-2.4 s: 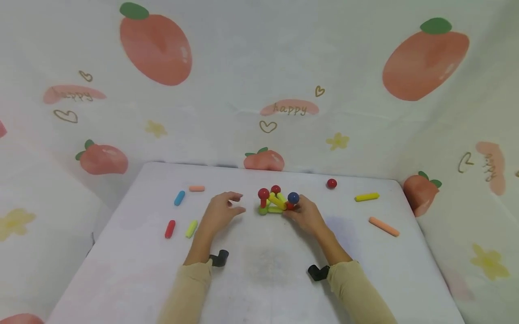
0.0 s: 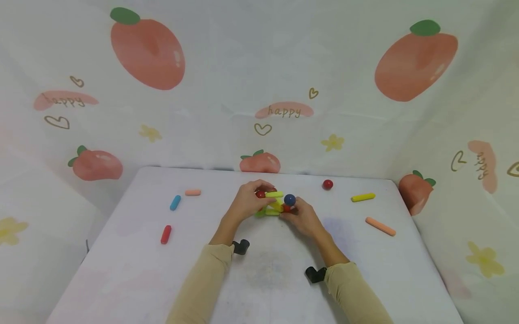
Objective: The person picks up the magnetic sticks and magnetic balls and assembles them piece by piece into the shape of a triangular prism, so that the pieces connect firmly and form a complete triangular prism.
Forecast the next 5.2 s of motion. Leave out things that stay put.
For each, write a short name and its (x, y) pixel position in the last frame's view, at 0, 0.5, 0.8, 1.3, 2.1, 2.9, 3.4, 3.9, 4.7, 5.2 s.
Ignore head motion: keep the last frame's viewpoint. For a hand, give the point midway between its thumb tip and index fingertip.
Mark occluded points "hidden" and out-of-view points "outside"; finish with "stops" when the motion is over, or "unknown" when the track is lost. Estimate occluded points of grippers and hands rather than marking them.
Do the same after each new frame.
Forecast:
short red magnetic stick: (165, 234) (165, 234) (165, 234) (165, 234) (165, 234) (166, 233) (167, 232) (217, 204) (275, 216) (275, 217)
left hand: (273, 195) (266, 196) (257, 210) (257, 208) (261, 212) (193, 210) (168, 229) (221, 204) (276, 216) (262, 205)
right hand: (280, 212) (279, 212) (278, 220) (284, 205) (284, 216) (286, 204) (286, 204) (286, 204) (286, 203) (293, 200)

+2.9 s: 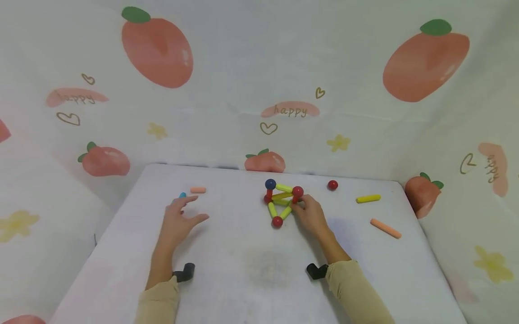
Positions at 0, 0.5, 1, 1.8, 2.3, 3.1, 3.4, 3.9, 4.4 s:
short red magnetic stick: (172, 229) (172, 229) (222, 202) (279, 215) stops
red magnetic ball: (332, 185) (332, 185) (332, 185) (332, 185) (332, 185) (330, 187) (325, 182) (287, 205) (282, 208)
left hand: (198, 207) (173, 225) (226, 202) (281, 215) (267, 204) (269, 198) stops
right hand: (290, 204) (290, 204) (290, 203) (290, 203) (298, 200) (328, 186) (323, 182) (285, 207) (279, 215)

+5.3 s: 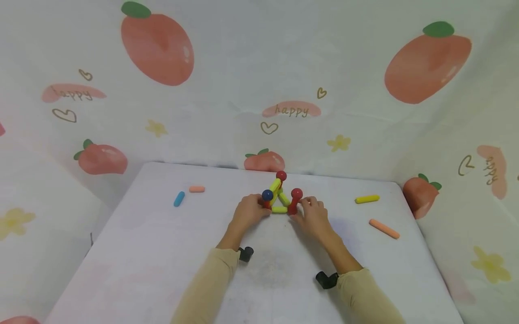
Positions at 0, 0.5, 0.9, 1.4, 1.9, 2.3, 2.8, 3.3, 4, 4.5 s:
long orange magnetic stick: (384, 229) (384, 229) (383, 227) (381, 225) (325, 186) (289, 186) (286, 197) (282, 202) stops
right hand: (293, 209) (336, 204) (367, 215) (376, 224) (317, 183) (282, 182) (280, 196) (276, 202) (287, 208) (287, 209)

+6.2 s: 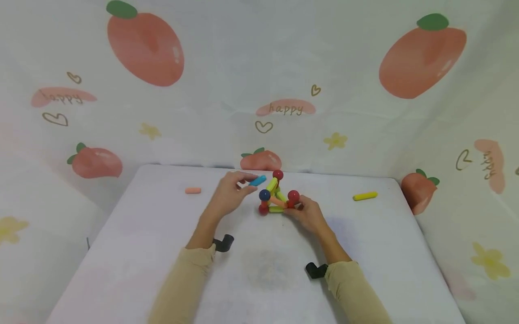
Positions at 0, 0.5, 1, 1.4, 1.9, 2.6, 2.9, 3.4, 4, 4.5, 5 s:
short lime magnetic stick: (272, 184) (273, 183) (274, 181) (273, 184) (272, 185) (279, 186) (284, 182) stops
short red magnetic stick: (291, 202) hidden hidden hidden (287, 209) (274, 215) (262, 201) stops
red magnetic ball: (294, 195) (293, 196) (294, 196) (294, 195) (288, 203) (275, 207) (262, 193) stops
short blue magnetic stick: (258, 181) (281, 194) (279, 195) (279, 195) (275, 196) (270, 195) (270, 182) stops
long yellow magnetic stick: (365, 195) (365, 195) (365, 195) (365, 195) (365, 195) (365, 195) (365, 195) (365, 195) (365, 195) (363, 201) (337, 184)
left hand: (254, 184) (277, 194) (276, 197) (271, 194) (261, 204) (258, 204) (262, 211) stops
right hand: (284, 209) (284, 209) (285, 209) (284, 208) (281, 216) (288, 202) (287, 207) (306, 196) (349, 192) (361, 202) (333, 184)

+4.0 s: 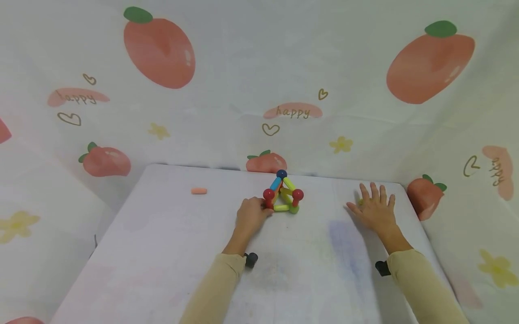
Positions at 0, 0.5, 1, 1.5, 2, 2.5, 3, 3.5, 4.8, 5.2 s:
long yellow magnetic stick: (367, 202) (368, 204) (343, 187) (290, 180) (284, 195) (281, 199) stops
short peach magnetic stick: (199, 191) (199, 191) (199, 191) (199, 191) (199, 191) (199, 191) (199, 191) (199, 191) (225, 178) (272, 184)
left hand: (268, 210) (268, 210) (268, 210) (268, 210) (268, 209) (268, 209) (269, 209) (253, 197) (224, 176) (271, 186)
right hand: (354, 195) (367, 206) (339, 187) (287, 180) (281, 195) (278, 201) (289, 198) (289, 207) stops

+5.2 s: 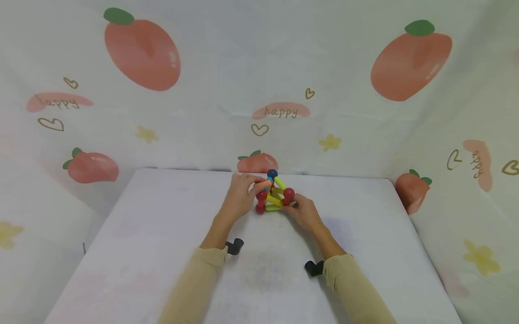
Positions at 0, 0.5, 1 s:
short peach magnetic stick: (263, 184) (276, 191) (276, 194)
left hand: (262, 186) (276, 192) (276, 195)

